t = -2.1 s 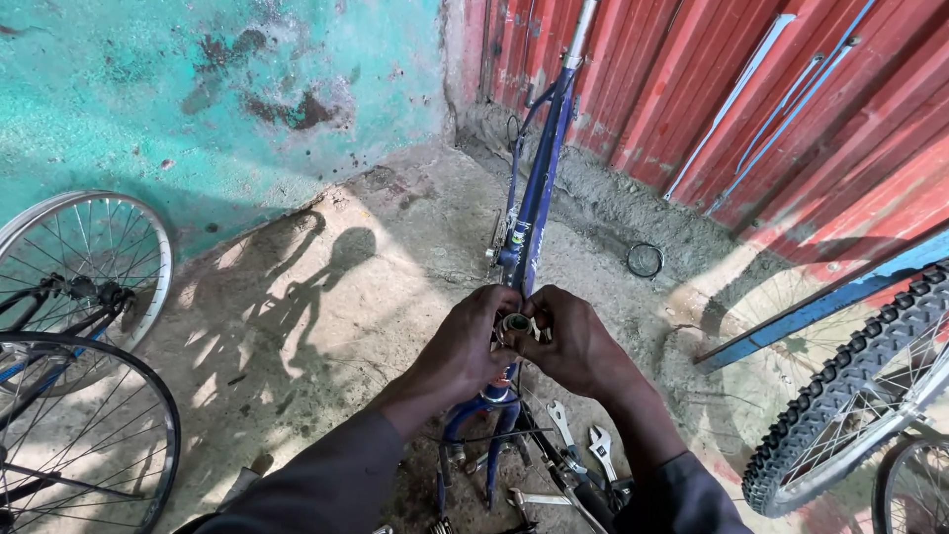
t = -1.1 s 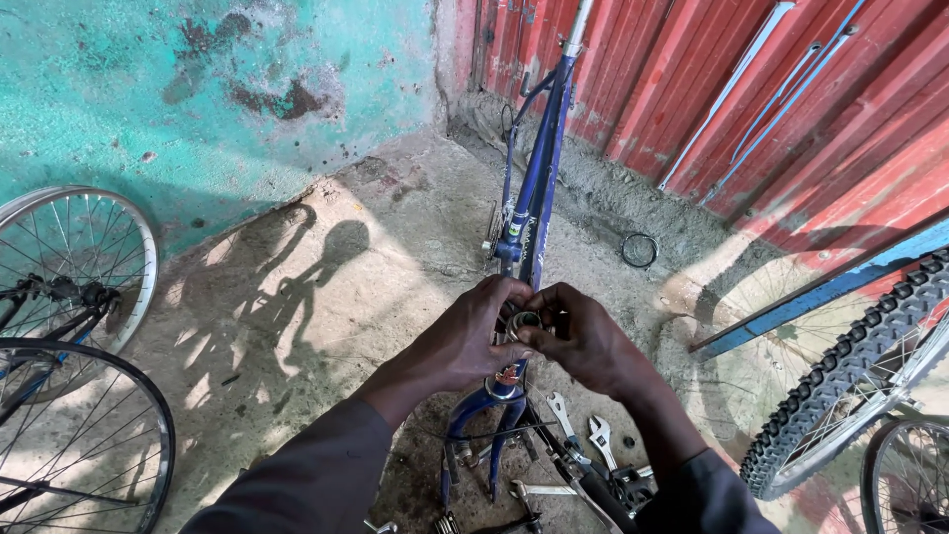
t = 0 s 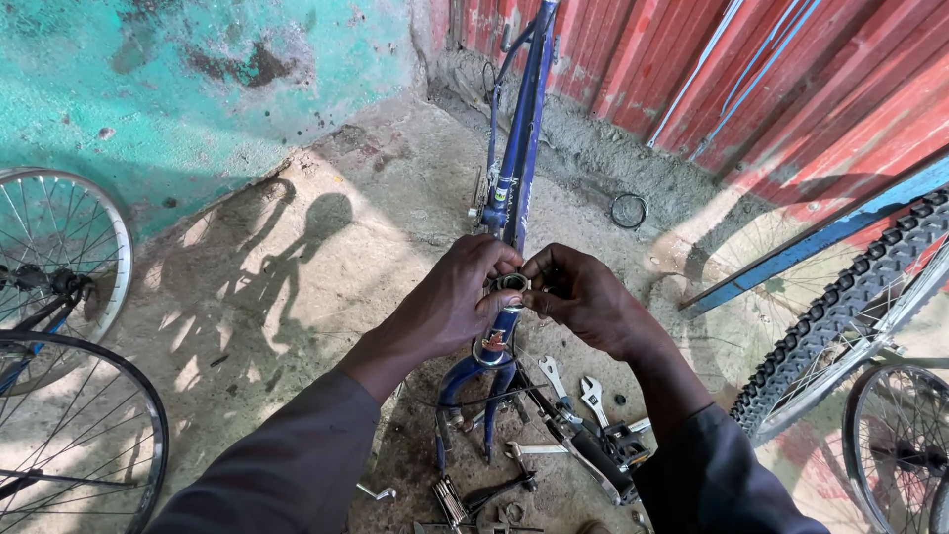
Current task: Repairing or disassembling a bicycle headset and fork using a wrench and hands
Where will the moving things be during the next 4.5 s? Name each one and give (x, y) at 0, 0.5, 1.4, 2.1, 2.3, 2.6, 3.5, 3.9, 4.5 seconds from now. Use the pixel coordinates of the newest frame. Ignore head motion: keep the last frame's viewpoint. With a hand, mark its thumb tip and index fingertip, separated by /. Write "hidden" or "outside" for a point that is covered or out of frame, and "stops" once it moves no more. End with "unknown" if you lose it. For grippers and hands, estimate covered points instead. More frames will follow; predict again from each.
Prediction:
blue bicycle frame: (515, 181) (510, 191) (511, 185) (517, 201) (522, 199) (529, 200) (520, 186) (512, 184) (511, 199)
metal headset spacer ring: (513, 282) (512, 255) hidden outside stops
left hand: (518, 295)/(515, 268) (508, 248)/(514, 248) (515, 299)/(518, 273) (523, 306)/(530, 282) (521, 310)/(525, 295) (521, 302)/(525, 280) (501, 297)/(497, 282) stops
right hand: (523, 300)/(526, 280) (514, 292)/(513, 275) (480, 519)/(477, 517) (532, 398)/(529, 390) (541, 328)/(553, 302) (506, 321)/(529, 281) (532, 297)/(532, 292) (526, 296)/(530, 289) (508, 305)/(521, 282)

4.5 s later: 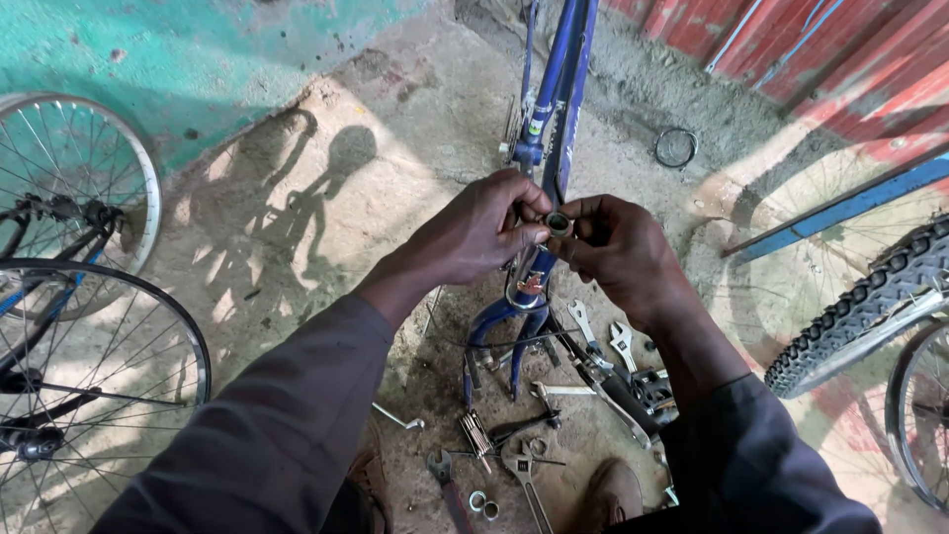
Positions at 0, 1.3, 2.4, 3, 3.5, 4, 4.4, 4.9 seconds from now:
blue bicycle fork: (504, 326) (504, 326) (504, 326) (510, 359) (517, 348) stops
left hand: (545, 231)/(542, 218) (548, 258)/(552, 216) (587, 263)/(578, 233) (566, 255)/(544, 220) (550, 289)/(514, 263) (540, 288)/(518, 282) stops
right hand: (548, 247)/(562, 221) (517, 444)/(518, 446) (502, 319)/(523, 297) (519, 315)/(524, 304) (582, 217)/(586, 227) (549, 261)/(519, 241) (524, 255)/(530, 230) (543, 257)/(541, 256)

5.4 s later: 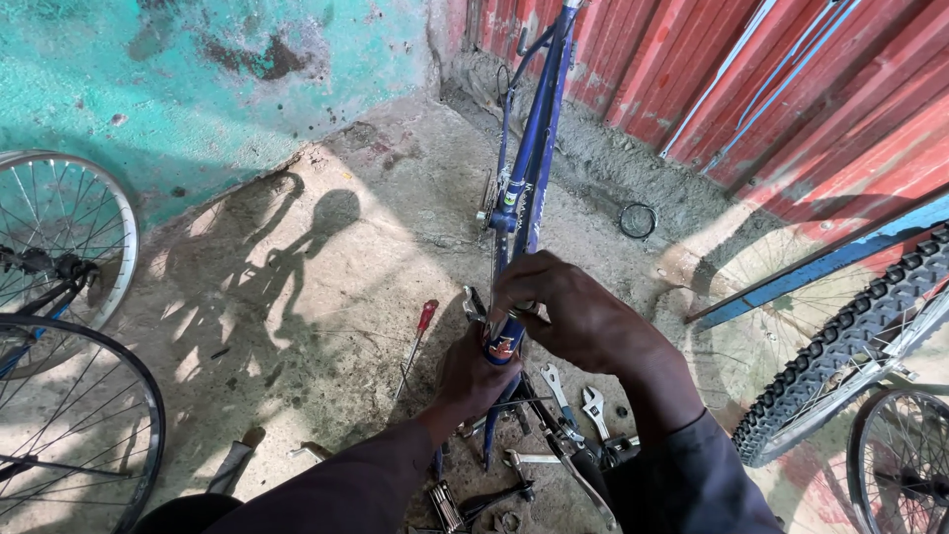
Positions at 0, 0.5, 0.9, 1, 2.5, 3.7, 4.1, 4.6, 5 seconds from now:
blue bicycle frame: (526, 193) (523, 192) (527, 193) (526, 195) (533, 186) (545, 184) (528, 176) (530, 185) (532, 187)
silver threaded headset cup: (523, 307) (520, 303) (525, 308) (524, 301) (540, 310) (539, 308) (512, 293) (514, 331) hidden
left hand: (512, 350)/(490, 343) (512, 353)/(491, 343) (514, 352)/(491, 345) (514, 352)/(491, 344) (539, 276)/(522, 250) (543, 348)/(508, 290) (533, 306)/(525, 292) (540, 311)/(532, 294) (535, 322)/(528, 303)
right hand: (497, 330)/(478, 311) (500, 327)/(486, 289) (510, 323)/(494, 313) (504, 316)/(507, 297) (589, 272)/(568, 259) (607, 255)/(574, 257) (480, 276)/(505, 271) (479, 333)/(470, 324) (475, 334)/(473, 327)

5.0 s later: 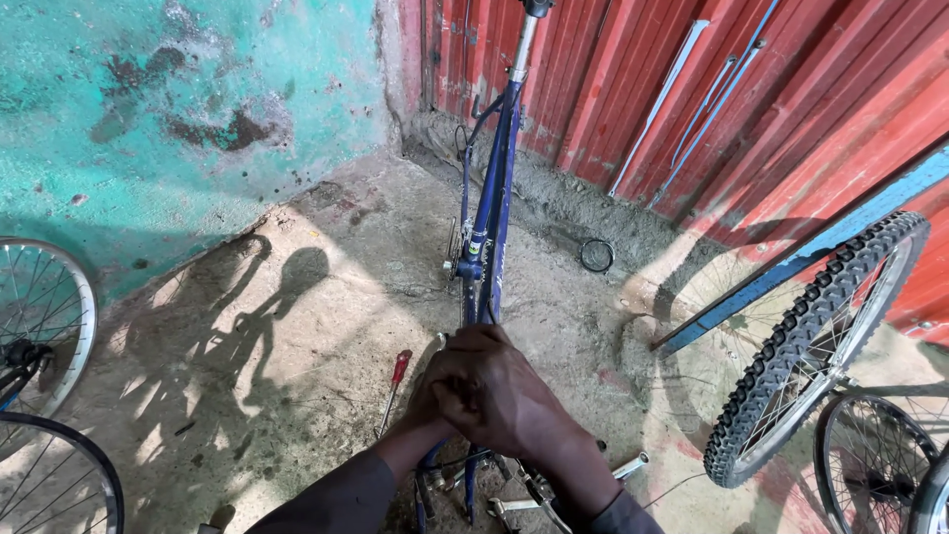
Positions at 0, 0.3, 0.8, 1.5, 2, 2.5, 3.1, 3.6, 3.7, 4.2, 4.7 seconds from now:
left hand: (502, 368)/(494, 350) (507, 372)/(499, 351) (501, 384)/(493, 361) (505, 384)/(488, 365) (502, 386)/(492, 363) (505, 380)/(497, 350) stops
right hand: (441, 387)/(438, 381) (419, 377)/(426, 376) (455, 352)/(450, 368) (488, 321)/(442, 319) (501, 312)/(470, 297) (499, 316)/(455, 301) (529, 308)/(478, 289) (522, 302)/(491, 280) (526, 310)/(480, 286) (530, 303)/(494, 269) (516, 318)/(478, 278)

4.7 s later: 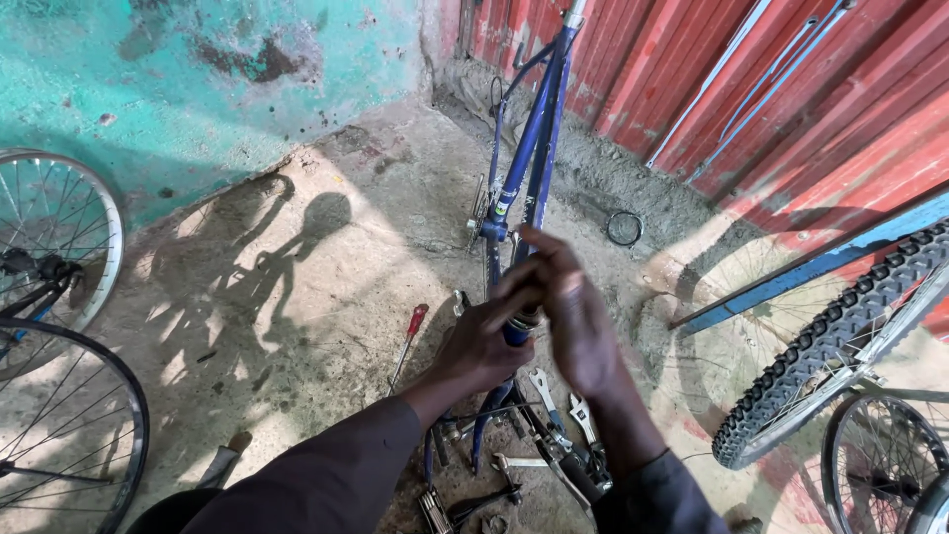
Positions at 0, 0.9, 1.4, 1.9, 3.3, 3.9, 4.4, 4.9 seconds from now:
blue bicycle frame: (525, 202) (523, 206) (534, 216) (537, 214) (538, 219) (542, 225) (537, 214) (534, 211)
left hand: (536, 344)/(526, 306) (530, 345)/(520, 315) (505, 350)/(495, 298) (524, 299)/(517, 291) (529, 312)/(528, 286) (491, 328)/(490, 316) (554, 355)/(527, 318) (540, 349)/(525, 319)
right hand: (566, 276)/(522, 233) (582, 292)/(572, 271) (533, 338)/(541, 326) (532, 338)/(538, 323) (524, 349)/(539, 336) (538, 332)/(544, 304) (509, 306)/(513, 298) (515, 334)/(511, 320)

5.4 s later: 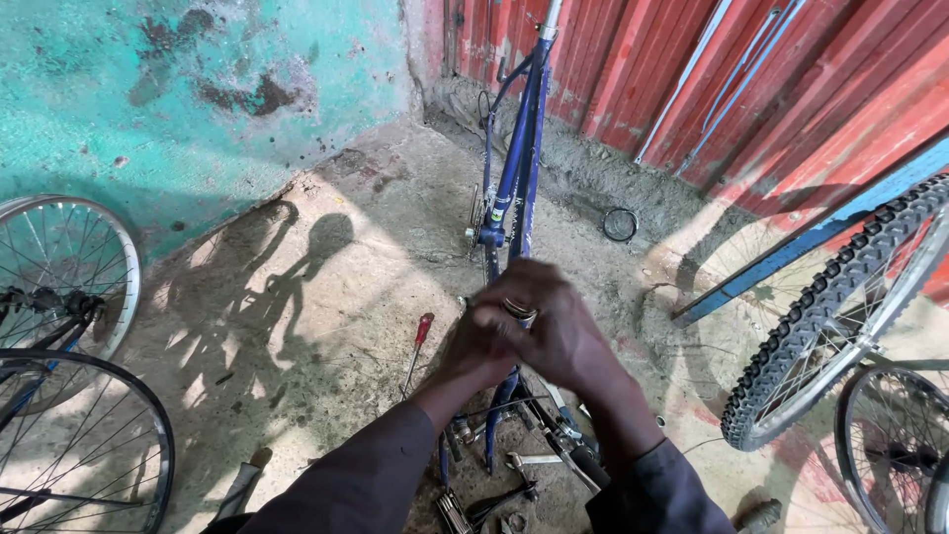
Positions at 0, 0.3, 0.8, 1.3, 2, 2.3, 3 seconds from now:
silver threaded headset cup: (519, 307) hidden hidden hidden (535, 286) (565, 280) (567, 281)
left hand: (528, 344)/(513, 321) (529, 340)/(517, 315) (541, 347)/(526, 321) (537, 335)/(524, 317) (529, 336)/(516, 320) (535, 338)/(511, 307) (533, 352)/(517, 288)
right hand: (480, 310)/(479, 305) (469, 315)/(456, 318) (485, 301)/(474, 304) (488, 284)/(462, 301) (519, 288)/(506, 265) (554, 279)/(547, 263) (564, 269)/(546, 261)

